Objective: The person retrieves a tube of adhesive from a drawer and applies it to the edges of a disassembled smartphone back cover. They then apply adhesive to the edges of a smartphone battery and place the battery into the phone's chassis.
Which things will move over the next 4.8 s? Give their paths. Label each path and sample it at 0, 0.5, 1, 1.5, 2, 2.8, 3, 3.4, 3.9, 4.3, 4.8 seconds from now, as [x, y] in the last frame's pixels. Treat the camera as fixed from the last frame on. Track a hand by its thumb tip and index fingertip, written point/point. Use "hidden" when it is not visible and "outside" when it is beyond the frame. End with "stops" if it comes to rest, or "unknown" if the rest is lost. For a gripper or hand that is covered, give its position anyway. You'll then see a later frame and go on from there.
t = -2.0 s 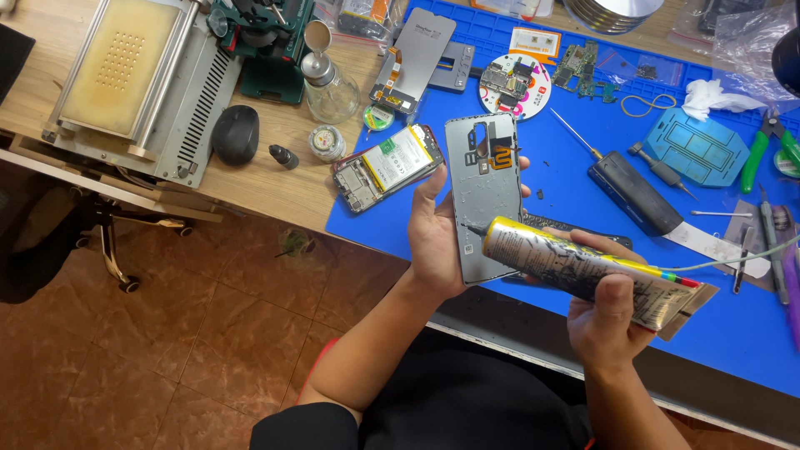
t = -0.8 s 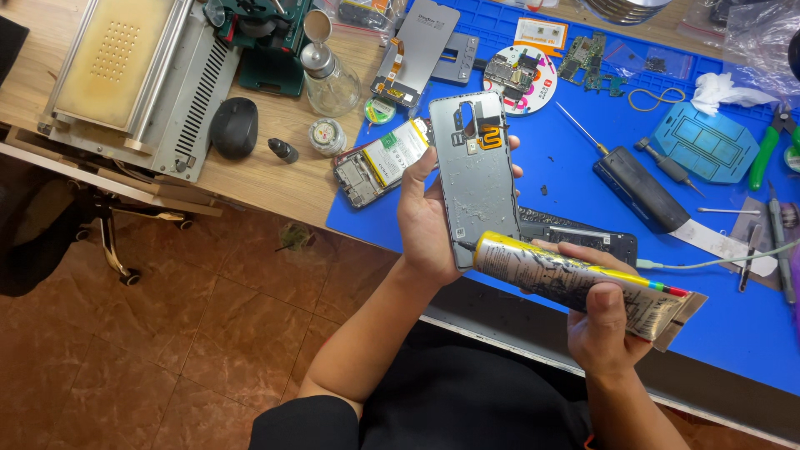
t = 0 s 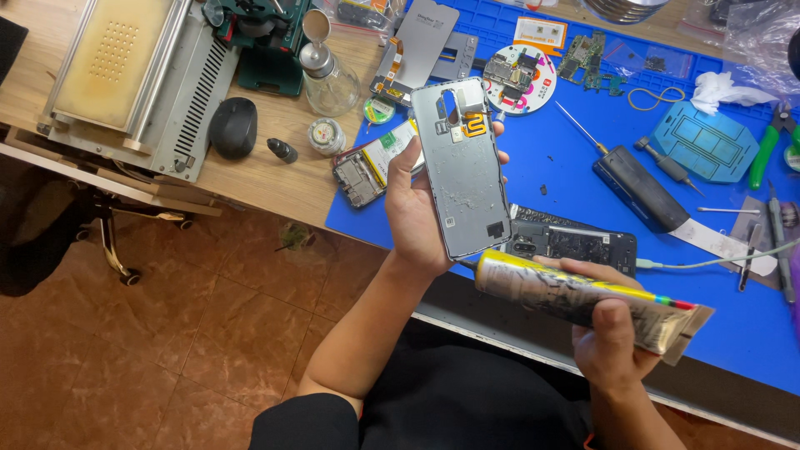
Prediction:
phone back cover: [460, 167] [486, 128] [481, 177] [510, 213] [509, 212] [441, 149] [469, 162] [487, 136] [511, 119] [560, 215] [559, 241]
adhesive tube: [582, 299] [696, 238] [689, 255] [630, 264] [618, 253] [729, 246] [731, 259] [720, 261] [776, 283] [792, 271] [741, 250]
left hand: [416, 136]/[482, 118] [507, 159]/[429, 90] [461, 140]/[508, 134] [504, 158]/[558, 187] [506, 160]/[560, 178] [389, 120]/[445, 109] [435, 136]/[486, 127] [452, 116]/[481, 101] [469, 98]/[506, 84] [519, 190]/[574, 183] [534, 222]/[585, 233]
right hand: [611, 303]/[564, 269] [751, 247]/[706, 229] [781, 276]/[724, 233] [667, 272]/[639, 243] [652, 260]/[617, 229] outside/[745, 226] outside/[746, 240] [784, 269]/[757, 252] outside/[799, 271] outside/[788, 240] [771, 244]/[792, 223]

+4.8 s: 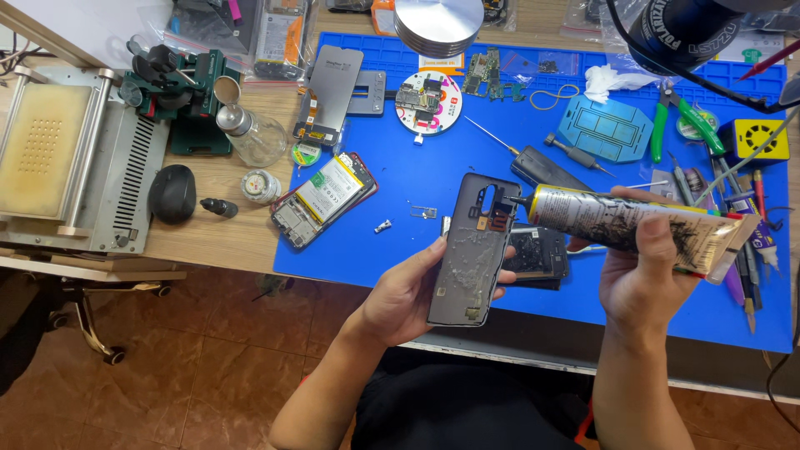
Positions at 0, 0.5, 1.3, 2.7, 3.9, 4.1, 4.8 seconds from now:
phone back cover: [474, 250] [470, 251] [470, 256] [464, 254] [462, 255] stops
adhesive tube: [631, 229] [620, 226] [624, 223] [602, 239] [598, 240] [604, 240] [603, 233]
right hand: [650, 219]/[667, 196] [635, 217]/[647, 198] [639, 217]/[642, 195] [611, 229]/[614, 213] [605, 231]/[600, 216] [613, 230]/[610, 212] [613, 224]/[624, 206]

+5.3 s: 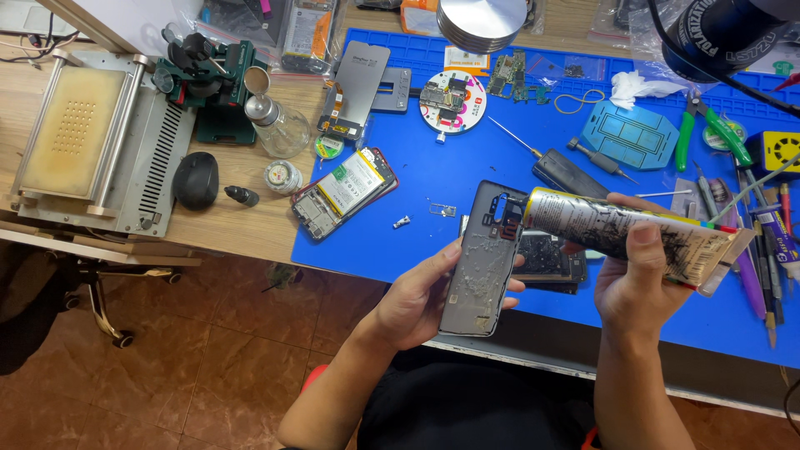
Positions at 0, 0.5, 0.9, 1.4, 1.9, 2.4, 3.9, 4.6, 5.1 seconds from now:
phone back cover: [484, 259] [478, 255] [373, 153] [428, 101] stops
adhesive tube: [629, 233] [643, 226] [682, 208] [707, 231] [700, 231] [618, 249] [517, 345] [438, 312] [472, 317]
small white tube cap: [401, 222] [401, 222] [401, 222] [401, 222] [401, 222] [401, 222] [401, 222] [465, 235] [505, 280]
left hand: [459, 242]/[509, 242] [451, 239]/[503, 238] [334, 145]/[365, 120] [424, 102]/[418, 108] [432, 115]/[406, 118] [578, 313]/[570, 224] [531, 373]/[528, 322] [454, 328]/[440, 285] [485, 334]/[476, 288]
right hand: [640, 225]/[648, 207] [661, 216]/[678, 200] [738, 215]/[707, 196] [766, 241]/[727, 213] [753, 238]/[722, 212] [658, 272]/[582, 239] [583, 250]/[579, 242] [464, 247]/[462, 232] [504, 291]/[499, 271]

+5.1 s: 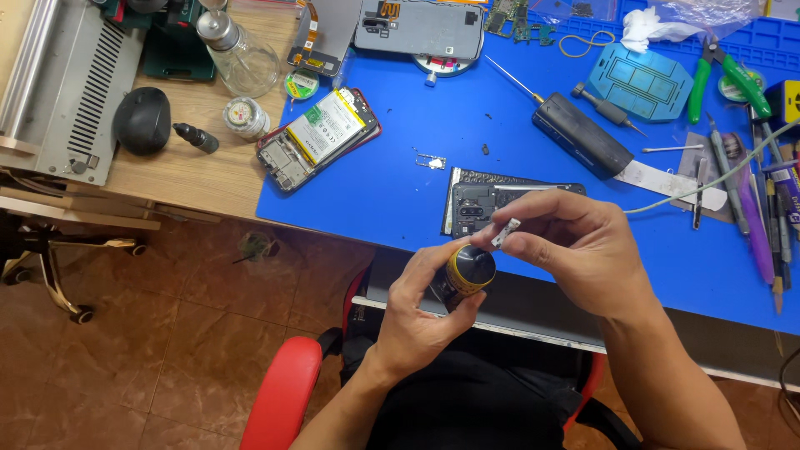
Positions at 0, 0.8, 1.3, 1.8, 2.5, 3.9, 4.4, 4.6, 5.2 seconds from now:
adhesive tube: [465, 275] [480, 281] [503, 301] [530, 311] [542, 318] stops
small white tube cap: [505, 233] [520, 243] [490, 297] [478, 300] stops
dark smartphone with open back: [512, 204] [512, 204] [512, 204] [512, 204] [518, 214] [517, 205] [518, 204] [518, 205] [539, 195]
left hand: [479, 295]/[471, 242] [494, 297]/[490, 249] [523, 330]/[509, 272] [391, 243]/[393, 219] [402, 261]/[424, 275] [471, 214]/[463, 211] [464, 212]/[459, 216] [385, 208]/[385, 201] [463, 215]/[448, 160]
right hand: [504, 243]/[499, 221] [524, 255]/[515, 229] [528, 373]/[528, 255] [526, 339]/[544, 304] [527, 259]/[524, 178] [531, 256]/[522, 171] [530, 259]/[522, 179] [530, 255]/[522, 180] [562, 250]/[512, 184]

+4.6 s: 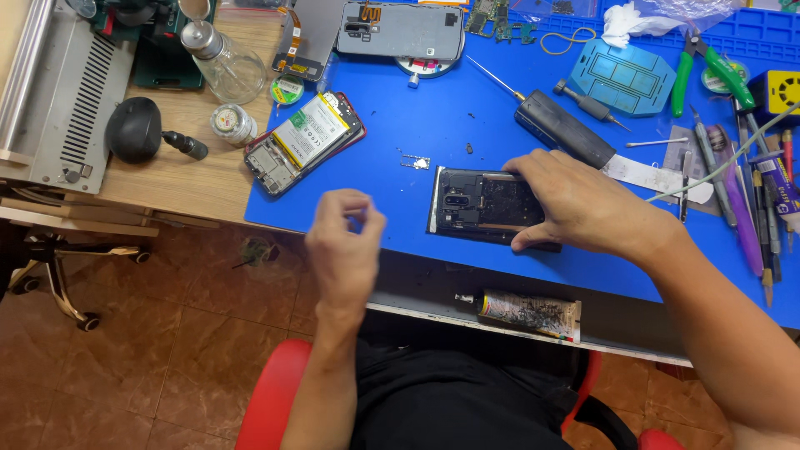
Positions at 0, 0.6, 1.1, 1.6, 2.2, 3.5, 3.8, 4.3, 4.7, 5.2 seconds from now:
dark smartphone with open back: [502, 202] [511, 193] [498, 209] [505, 169] [482, 176] [460, 190] [466, 189] [458, 169] [483, 167] [385, 181]
left hand: [369, 210]/[367, 202] [441, 214]/[424, 160] [500, 225]/[491, 164] [425, 189]/[424, 192] [489, 202]/[488, 184] [460, 213]/[453, 193] [470, 213]/[463, 176] [492, 215]/[449, 138] [501, 212]/[471, 134] [410, 213]/[386, 150]
right hand: [515, 253]/[506, 178] [534, 245]/[489, 182] [556, 248]/[480, 232] [513, 241]/[518, 128] [486, 238]/[515, 131] [534, 230]/[551, 182] [507, 224]/[505, 183] [458, 248]/[469, 181] [471, 240]/[484, 171] [549, 165]/[557, 147]

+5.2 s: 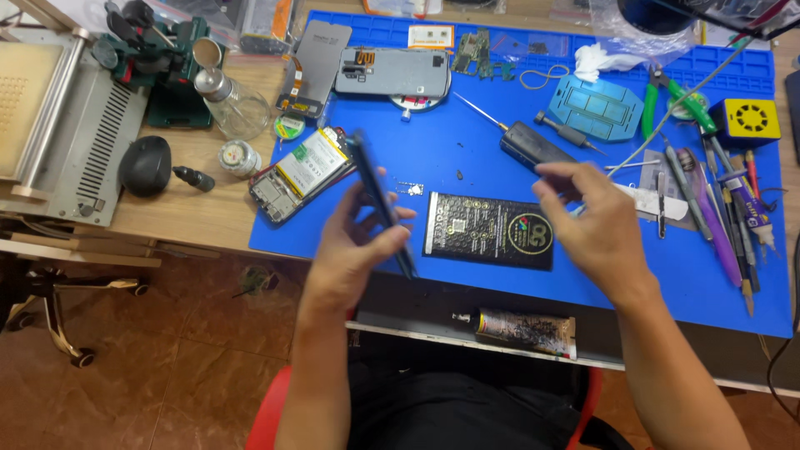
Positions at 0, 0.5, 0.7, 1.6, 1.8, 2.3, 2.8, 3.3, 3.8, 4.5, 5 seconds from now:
dark smartphone with open back: [382, 204] [340, 196] [330, 200] [340, 210] [342, 216] [397, 220] [405, 224] [427, 225] [447, 235] [491, 267] [499, 304]
SIM card tray: [410, 188] [410, 188] [404, 186] [399, 194] [393, 190] [414, 180] [449, 174] [454, 186] [464, 180] [567, 191] [555, 235]
left hand: [406, 233]/[383, 176] [367, 221]/[338, 172] [357, 226]/[325, 173] [353, 231]/[343, 189] [358, 238]/[349, 187] [412, 260]/[416, 182] [414, 284]/[435, 192] [432, 273]/[451, 198] [466, 289]/[464, 193] [497, 286]/[518, 281] [515, 313]/[534, 301]
right hand: [534, 186]/[539, 170] [433, 195]/[432, 190] [423, 192]/[422, 185] [417, 196]/[418, 190] [408, 195]/[413, 186] [425, 200]/[429, 174] [461, 185]/[467, 176] [467, 214]/[466, 193] [470, 181]/[472, 173] [590, 186]/[607, 158] [578, 228]/[552, 232]

